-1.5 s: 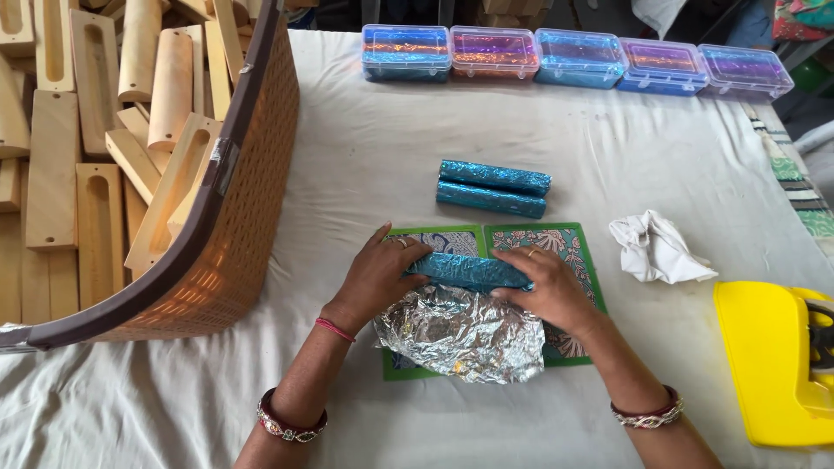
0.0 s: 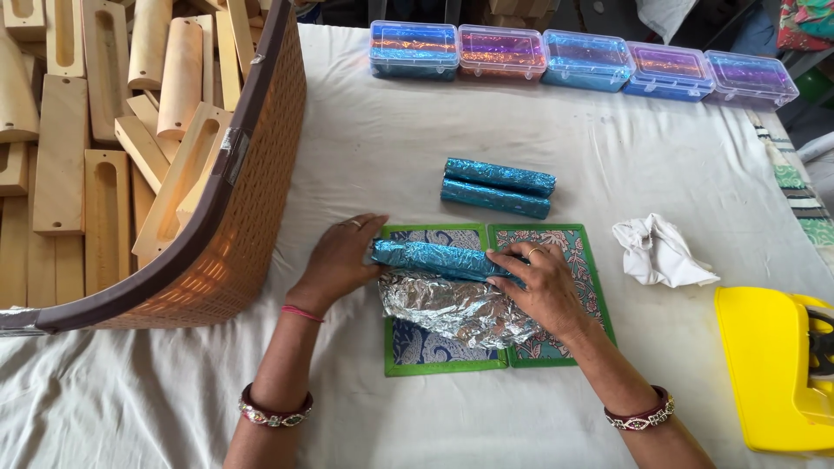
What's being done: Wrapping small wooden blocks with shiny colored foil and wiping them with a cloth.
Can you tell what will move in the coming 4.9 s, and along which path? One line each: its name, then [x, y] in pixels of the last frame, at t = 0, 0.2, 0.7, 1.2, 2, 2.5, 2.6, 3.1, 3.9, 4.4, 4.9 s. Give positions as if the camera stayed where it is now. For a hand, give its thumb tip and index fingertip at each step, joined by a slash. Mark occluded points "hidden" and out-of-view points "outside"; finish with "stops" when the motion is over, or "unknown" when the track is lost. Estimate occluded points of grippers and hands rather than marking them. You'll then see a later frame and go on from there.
block wrapped in shiny blue foil: [446, 261] [446, 262] [455, 270] [446, 244] [450, 245] [450, 248] [454, 247] [467, 258] [456, 263] [469, 270] [464, 267]
left hand: [391, 271]/[383, 214] [383, 261]/[388, 213] [427, 280]/[428, 256] [445, 316]/[446, 279] [400, 256]/[382, 260] [380, 263]/[372, 263] [399, 252]/[389, 238] [447, 267]/[449, 247] [389, 248]/[392, 233] [452, 282]/[449, 256] [395, 269]/[389, 261]
right hand: [491, 286]/[489, 258] [489, 287]/[488, 259] [482, 290]/[486, 260] [485, 273]/[490, 241] [490, 270]/[496, 239] [490, 273]/[497, 242] [491, 273]/[497, 242] [493, 280]/[498, 252] stops

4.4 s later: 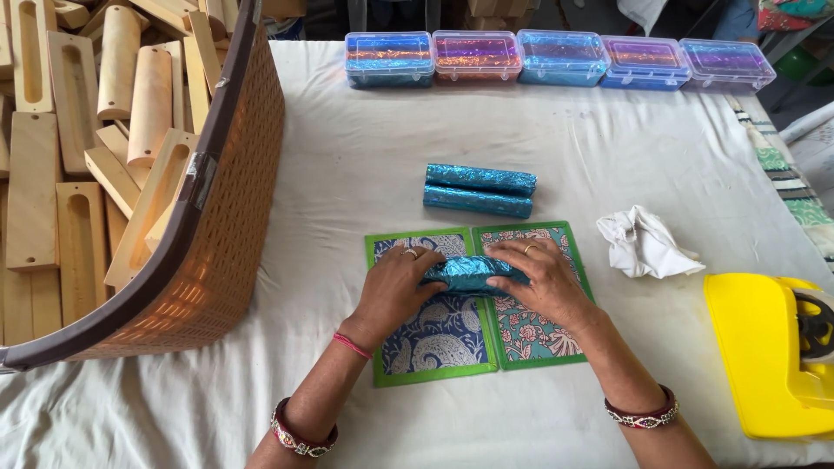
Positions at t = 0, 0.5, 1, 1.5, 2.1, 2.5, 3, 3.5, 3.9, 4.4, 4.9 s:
block wrapped in shiny blue foil: [460, 272] [455, 269] [458, 269] [457, 269] [461, 269] [466, 271] [467, 275] [471, 233] [472, 215] [487, 219] [490, 221]
left hand: [444, 285]/[440, 259] [387, 275]/[381, 268] [403, 251]/[394, 249] [390, 258]/[384, 253] [425, 267]/[422, 247] [430, 281]/[424, 259] [423, 293]/[421, 264] [419, 252]/[412, 224] [420, 239]/[407, 204] [429, 230]/[427, 213] [433, 228]/[435, 222]
right hand: [489, 289]/[487, 256] [489, 291]/[490, 255] [490, 292]/[491, 255] [491, 293]/[492, 255] [491, 292]/[492, 255] [489, 296]/[493, 259] [499, 295]/[495, 257] [507, 249]/[517, 216] [509, 235]/[520, 209] [548, 227]/[544, 211] [549, 236]/[552, 228]

